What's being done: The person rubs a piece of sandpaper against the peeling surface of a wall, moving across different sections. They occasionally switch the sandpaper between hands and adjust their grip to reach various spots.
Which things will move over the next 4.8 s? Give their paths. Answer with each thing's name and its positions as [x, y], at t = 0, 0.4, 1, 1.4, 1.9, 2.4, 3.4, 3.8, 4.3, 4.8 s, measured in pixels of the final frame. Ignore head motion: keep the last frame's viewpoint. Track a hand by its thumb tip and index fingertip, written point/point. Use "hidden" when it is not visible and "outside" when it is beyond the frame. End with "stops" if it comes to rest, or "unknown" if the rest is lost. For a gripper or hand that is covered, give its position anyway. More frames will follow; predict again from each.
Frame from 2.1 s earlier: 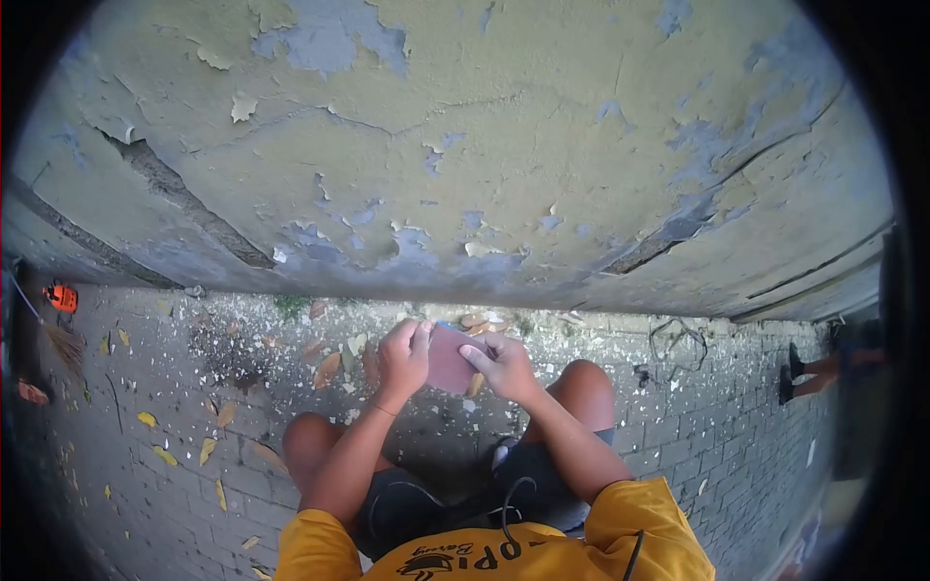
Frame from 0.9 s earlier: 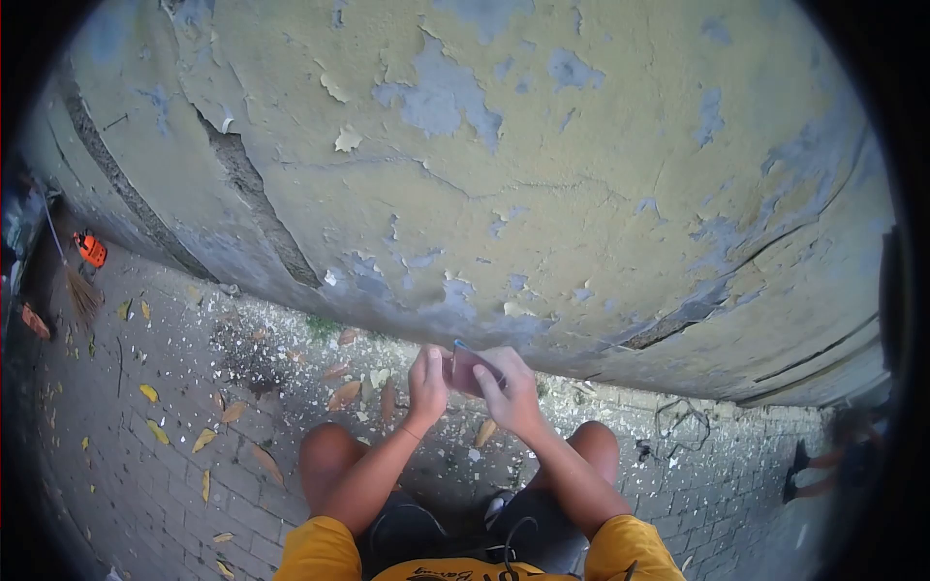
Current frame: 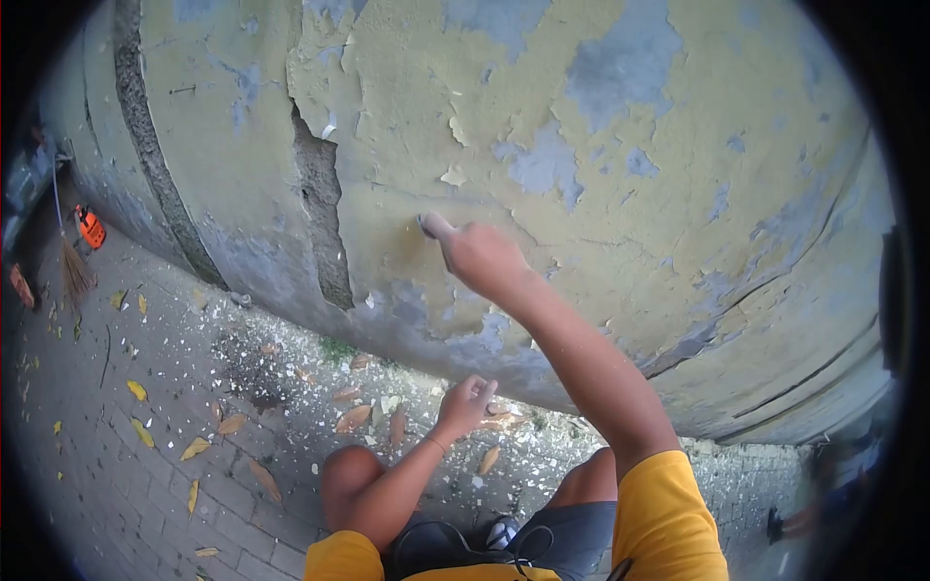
folded reddish-brown sandpaper with blue backing: [434, 227] [461, 200] [500, 388] [504, 406] [445, 359] [471, 331] [493, 369] [519, 369] [532, 371] [525, 357]
left hand: [495, 384]/[485, 390] [486, 382]/[476, 387] [504, 398]/[507, 389] [508, 410]/[512, 402] [448, 358]/[443, 351] [466, 341]/[458, 340] [499, 365]/[493, 365] [523, 365]/[520, 367] [534, 367]/[538, 371] [524, 357]/[527, 362]
right hand: [445, 230]/[440, 222] [480, 186]/[477, 167] [508, 401]/[505, 378] [503, 436]/[515, 398] [554, 400]/[569, 370] [572, 393]/[582, 374] [579, 388]/[586, 374] [596, 384]/[602, 373] stops

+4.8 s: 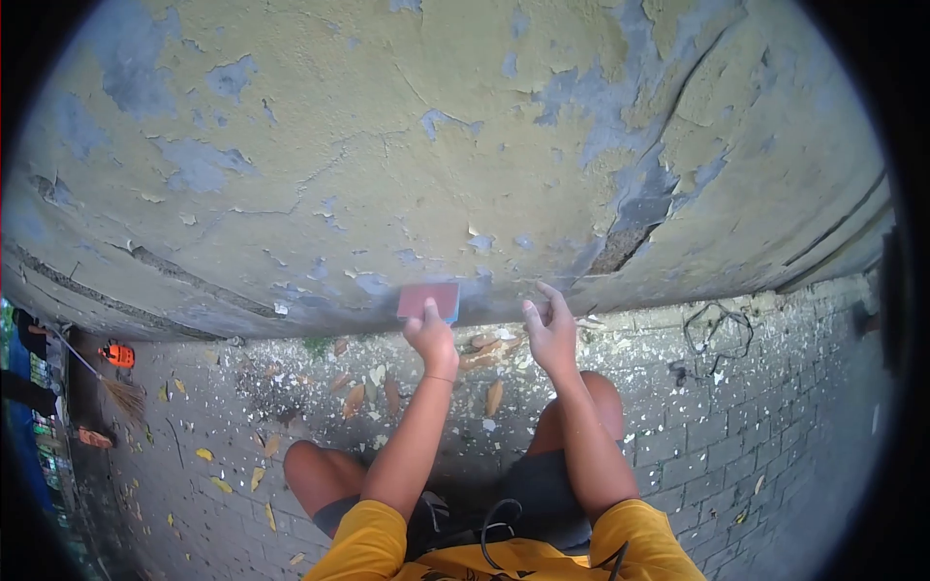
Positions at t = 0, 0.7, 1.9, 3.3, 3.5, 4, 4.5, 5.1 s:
folded reddish-brown sandpaper with blue backing: [429, 301] [481, 300] [459, 338] [419, 284] [470, 290] [483, 271] [481, 286] [474, 274]
left hand: [425, 303]/[436, 304] [477, 303]/[481, 303] [434, 359]/[447, 356] [340, 360]/[354, 353] [340, 361]/[352, 354] [348, 354]/[362, 347] stops
right hand: [526, 305]/[539, 285] [530, 304]/[544, 286] [478, 342]/[471, 339] [444, 286]/[437, 257] [471, 290]/[462, 285] [489, 286]/[494, 269] [483, 274]/[494, 259] [479, 260]/[506, 245]

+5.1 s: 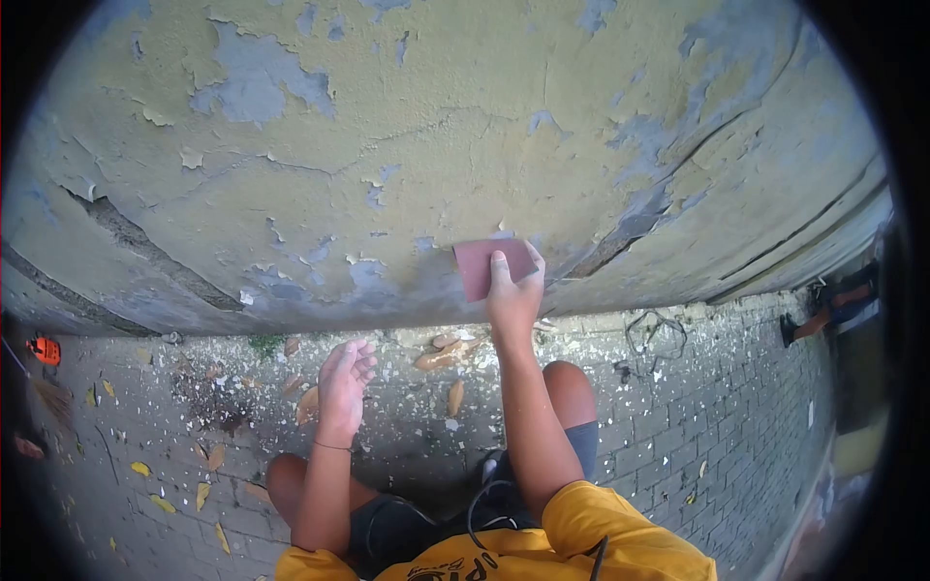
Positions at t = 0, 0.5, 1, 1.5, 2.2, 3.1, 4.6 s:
folded reddish-brown sandpaper with blue backing: [490, 267] [468, 271] [499, 281] [496, 278] [513, 274] [523, 251] [497, 268]
left hand: [349, 347]/[361, 342] [351, 347]/[363, 342] [348, 353]/[361, 346] [347, 352]/[360, 346] [403, 405]/[395, 395] [432, 431]/[419, 405] [433, 434]/[420, 406]
right hand: [500, 254]/[519, 243] [477, 260]/[482, 242] [506, 266]/[506, 252] [503, 263]/[503, 253] [519, 260]/[519, 248] [534, 239]/[538, 222] [503, 268]/[500, 238]

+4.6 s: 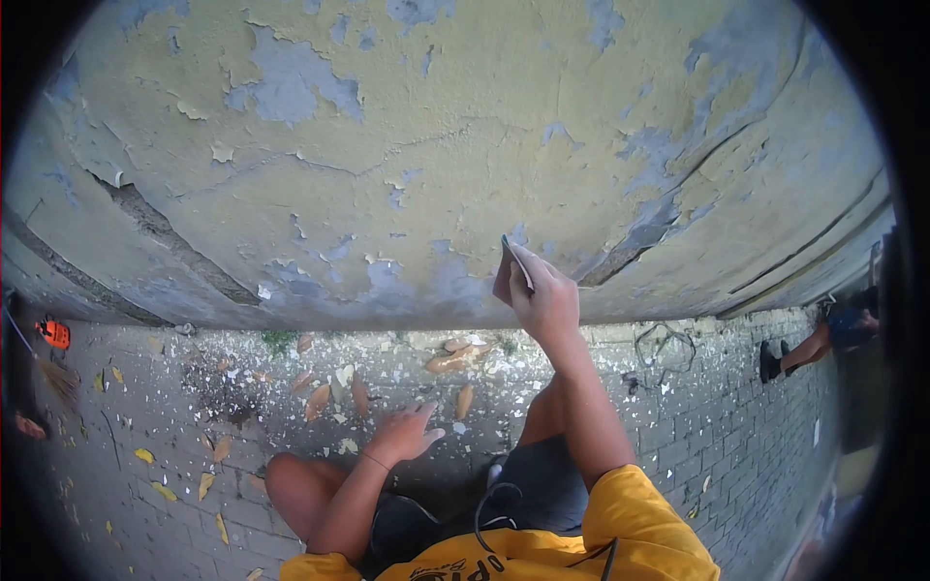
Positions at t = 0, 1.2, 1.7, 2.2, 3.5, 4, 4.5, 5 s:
folded reddish-brown sandpaper with blue backing: [510, 272] [550, 278] [449, 300] [472, 310] [483, 300] [514, 293] [502, 306] [497, 317]
right hand: [516, 272]/[513, 242] [560, 269]/[556, 263] [458, 296]/[461, 276] [483, 307]/[479, 291] [513, 294]/[516, 284] [523, 290]/[530, 280] [513, 302]/[516, 299] [506, 313]/[510, 314]

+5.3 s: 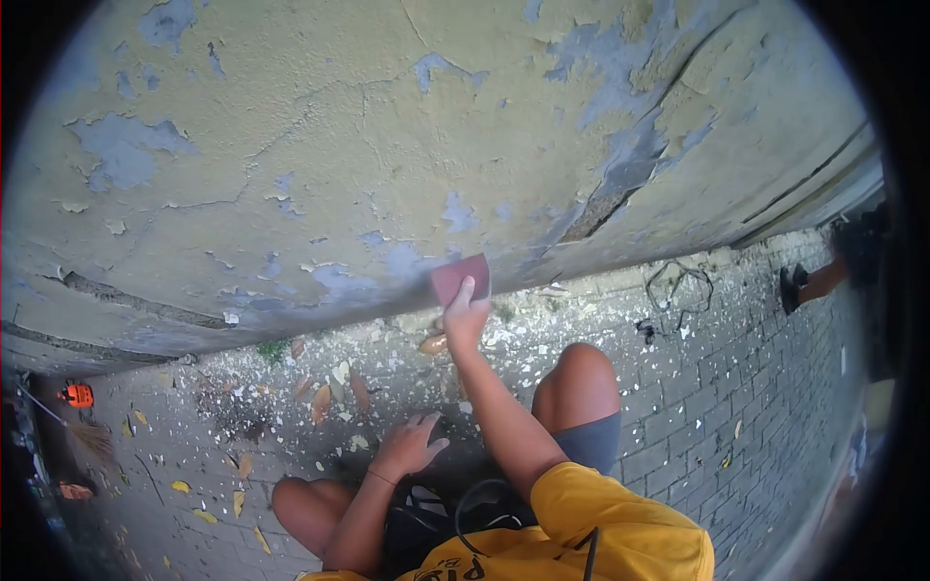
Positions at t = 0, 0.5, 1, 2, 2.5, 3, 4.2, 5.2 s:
folded reddish-brown sandpaper with blue backing: [461, 280] [360, 295] [261, 350] [346, 349] [327, 309] [314, 298] [291, 311] [240, 294]
left hand: [446, 442]/[433, 414] [445, 436]/[432, 407] [443, 438]/[433, 413] [343, 353]/[347, 348] [321, 311]/[329, 303] [307, 303]/[319, 301] [288, 313]/[296, 308] [217, 306]/[216, 294]
right hand: [470, 282]/[469, 277] [375, 289]/[373, 270] [275, 348]/[261, 330] [483, 380]/[498, 341] [493, 387]/[503, 357] [501, 371]/[511, 341] [510, 377]/[519, 346] [508, 378]/[519, 348]

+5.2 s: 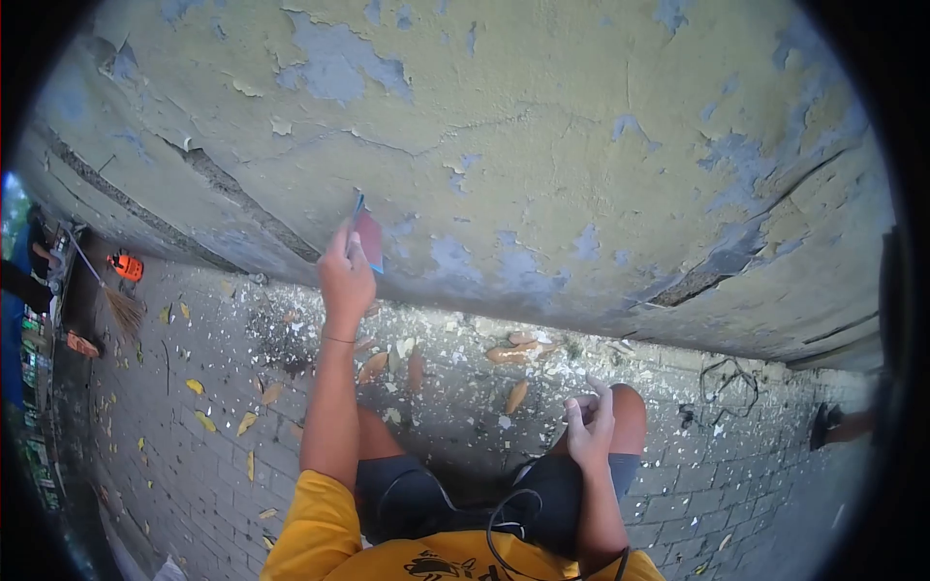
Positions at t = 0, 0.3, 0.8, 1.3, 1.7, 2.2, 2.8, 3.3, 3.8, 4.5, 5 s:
folded reddish-brown sandpaper with blue backing: [368, 237] [344, 229] [306, 227] [430, 224] [517, 188] [414, 177] [419, 254] [475, 295] [494, 291] [511, 270] [539, 304]
left hand: [342, 238]/[343, 228] [340, 230]/[337, 217] [305, 223]/[306, 218] [419, 217]/[432, 222] [485, 185]/[507, 199] [404, 186]/[405, 177] [413, 255]/[421, 250] [473, 293]/[479, 291] [496, 287]/[500, 284] [507, 273]/[514, 268] [536, 304]/[541, 303]
right hand: [568, 403]/[587, 380] [572, 400]/[590, 377] [568, 407]/[585, 384] [563, 408]/[579, 385] [563, 404]/[579, 382] [564, 409]/[581, 387] [564, 415]/[581, 391] [566, 420]/[585, 395] [554, 419]/[571, 395] [566, 422]/[582, 397] [577, 417]/[595, 396]

